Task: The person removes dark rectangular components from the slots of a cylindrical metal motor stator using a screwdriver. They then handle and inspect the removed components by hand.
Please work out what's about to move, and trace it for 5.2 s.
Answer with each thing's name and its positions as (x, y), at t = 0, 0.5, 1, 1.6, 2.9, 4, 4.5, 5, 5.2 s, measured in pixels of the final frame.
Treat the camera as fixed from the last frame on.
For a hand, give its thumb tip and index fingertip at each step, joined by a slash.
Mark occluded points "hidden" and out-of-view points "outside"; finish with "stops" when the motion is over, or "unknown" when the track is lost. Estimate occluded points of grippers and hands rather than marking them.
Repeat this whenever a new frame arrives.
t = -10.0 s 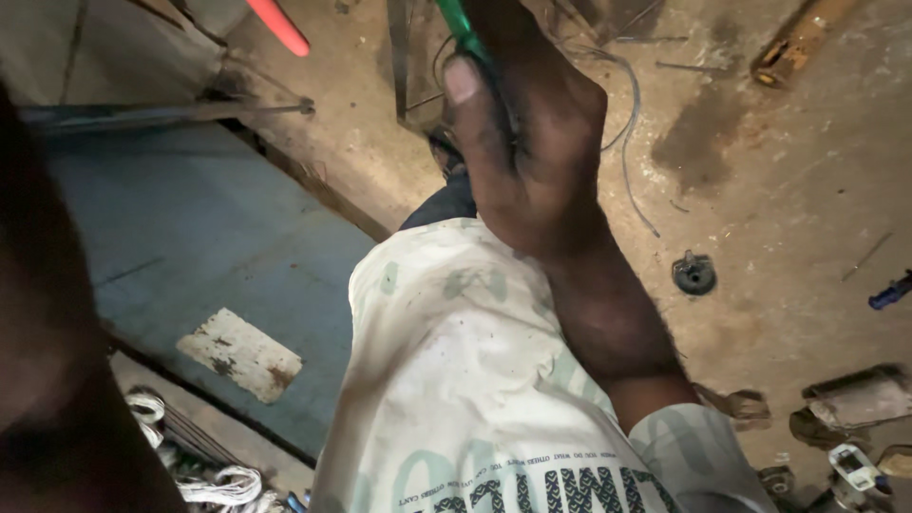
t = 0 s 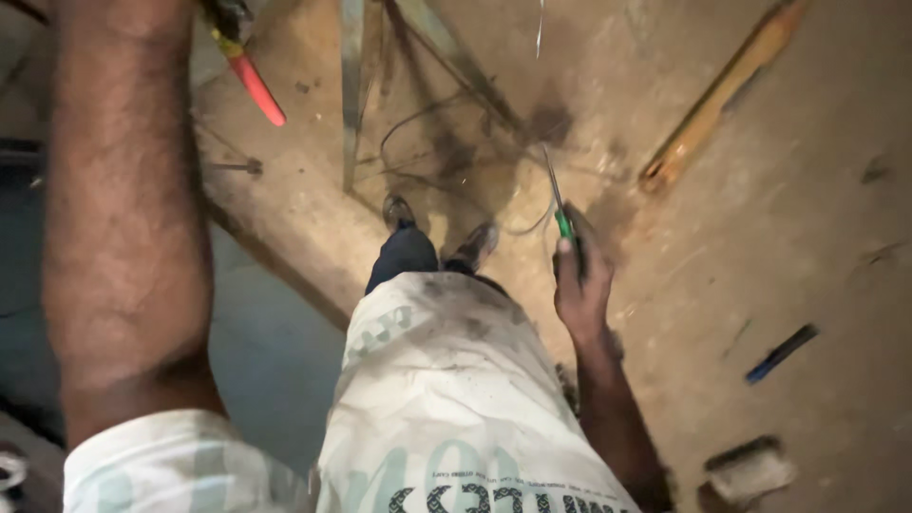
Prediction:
green-handled screwdriver: (560, 211) (610, 167) (713, 94) (617, 41) (713, 70) (573, 156) (312, 212) hidden hidden
right hand: (565, 239)/(569, 209) (617, 204)/(628, 166) (661, 48)/(674, 39) (536, 32)/outside (583, 86)/(540, 101) (505, 200)/(494, 166) (438, 188)/(406, 103) (342, 248)/(312, 183) (340, 260)/(322, 204)

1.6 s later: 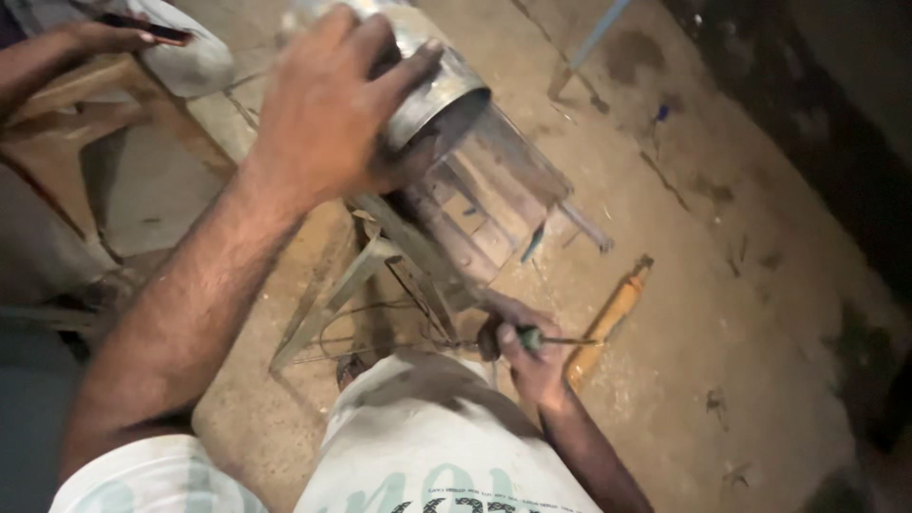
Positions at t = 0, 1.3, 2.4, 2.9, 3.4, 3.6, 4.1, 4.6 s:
green-handled screwdriver: (544, 339) (594, 379) (523, 402) (350, 426) hidden hidden hidden hidden
cylindrical metal motor stator: (406, 78) (444, 100) (484, 206) stops
swivelling metal vise cradle: (470, 207) (395, 189) stops
left hand: (417, 140)/(427, 60) (476, 188)/(497, 168) (505, 426)/(509, 374) (332, 417)/(332, 399) outside outside outside (165, 463)/(153, 433)
right hand: (502, 327)/(486, 299) (536, 375)/(509, 373) (480, 427)/(473, 402) (423, 407)/(413, 347) (331, 449)/(321, 391) (323, 460)/(318, 407) (321, 464)/(321, 428) (342, 457)/(341, 417)

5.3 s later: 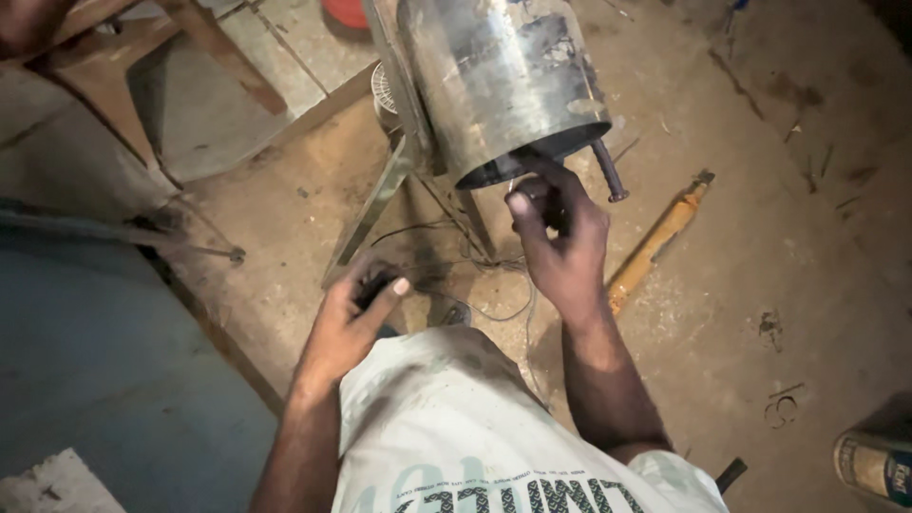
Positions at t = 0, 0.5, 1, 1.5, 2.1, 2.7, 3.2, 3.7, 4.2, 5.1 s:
bunch of dark rectangular strips: (370, 288) (388, 257) (399, 247) (391, 249) (393, 248) (402, 246) (384, 248) (373, 244) (374, 247) (395, 285)
left hand: (403, 284)/(400, 269) (415, 254)/(422, 241) (377, 202)/(406, 215) (373, 213)/(394, 227) (377, 209)/(395, 227) (374, 207)/(406, 218) (364, 207)/(383, 221) (341, 198)/(371, 219) (343, 207)/(382, 221) (390, 248)/(399, 264)
right hand: (514, 199)/(525, 174) (507, 191)/(512, 201) (446, 277)/(463, 265) (526, 145)/(532, 134) (550, 130)/(542, 157) (479, 276)/(481, 272) (397, 297)/(392, 270) (408, 311)/(374, 275) (389, 308)/(390, 271) (470, 282)/(499, 220)

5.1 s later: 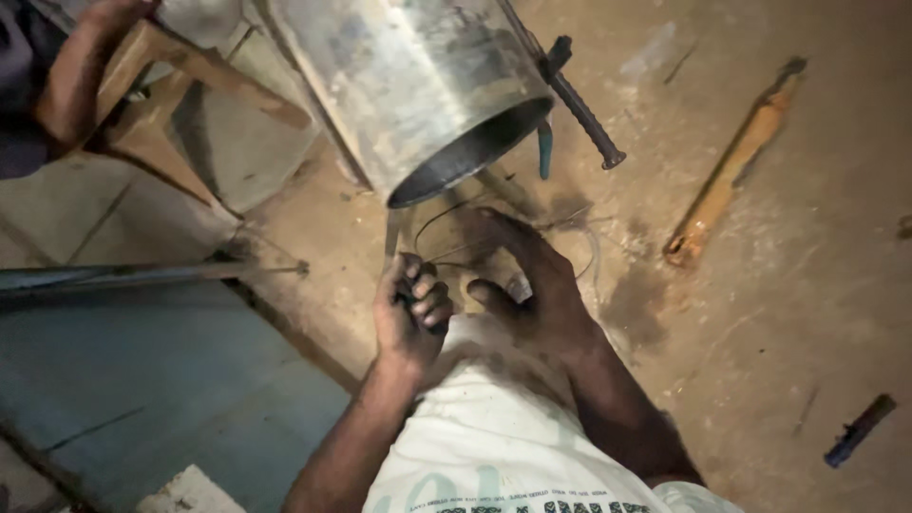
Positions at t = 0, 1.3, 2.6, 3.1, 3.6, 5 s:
bunch of dark rectangular strips: (409, 295) (416, 412) (401, 419) (400, 421) (410, 426) (414, 373)
left hand: (396, 259)/(408, 274) (419, 386)/(415, 400) (402, 393)/(403, 403) (398, 392)/(404, 409) (407, 396)/(413, 414) (405, 347)/(413, 367)
right hand: (470, 288)/(485, 216) (466, 331)/(462, 319) (442, 355)/(442, 343) (442, 360)/(443, 346) (443, 364)/(444, 350) (449, 405)/(453, 388)

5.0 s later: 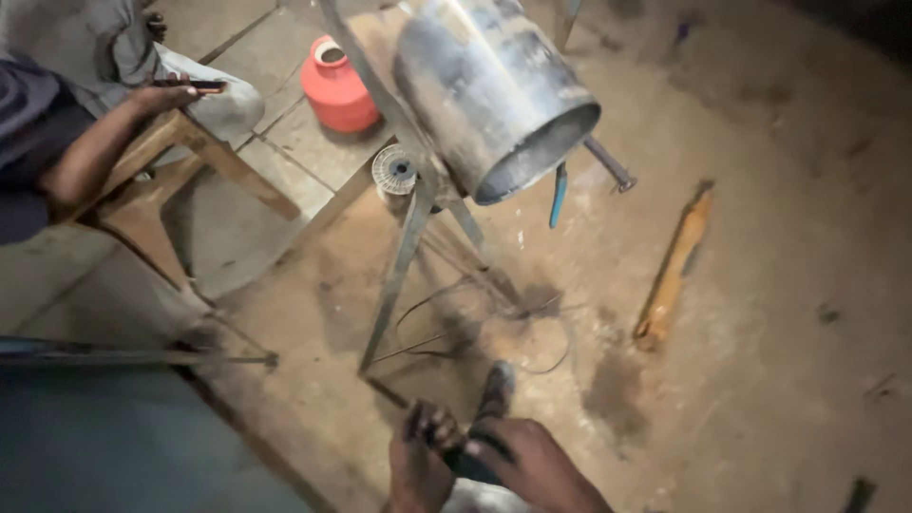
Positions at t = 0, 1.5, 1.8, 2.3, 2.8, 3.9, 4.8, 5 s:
bunch of dark rectangular strips: (425, 430) (419, 415) (424, 421) (429, 428) (430, 426) (352, 405) outside outside
left hand: (416, 402)/(423, 424) (383, 387)/(418, 355) (380, 390)/(421, 360) (380, 397)/(430, 362) (377, 395)/(437, 355) (313, 387)/(337, 385) outside outside
right hand: (473, 451)/(474, 435) (427, 440)/(443, 427) (444, 430)/(453, 429) (456, 428)/(469, 434) (450, 433)/(467, 438) (401, 462)/(368, 414) (165, 444)/(122, 389) outside

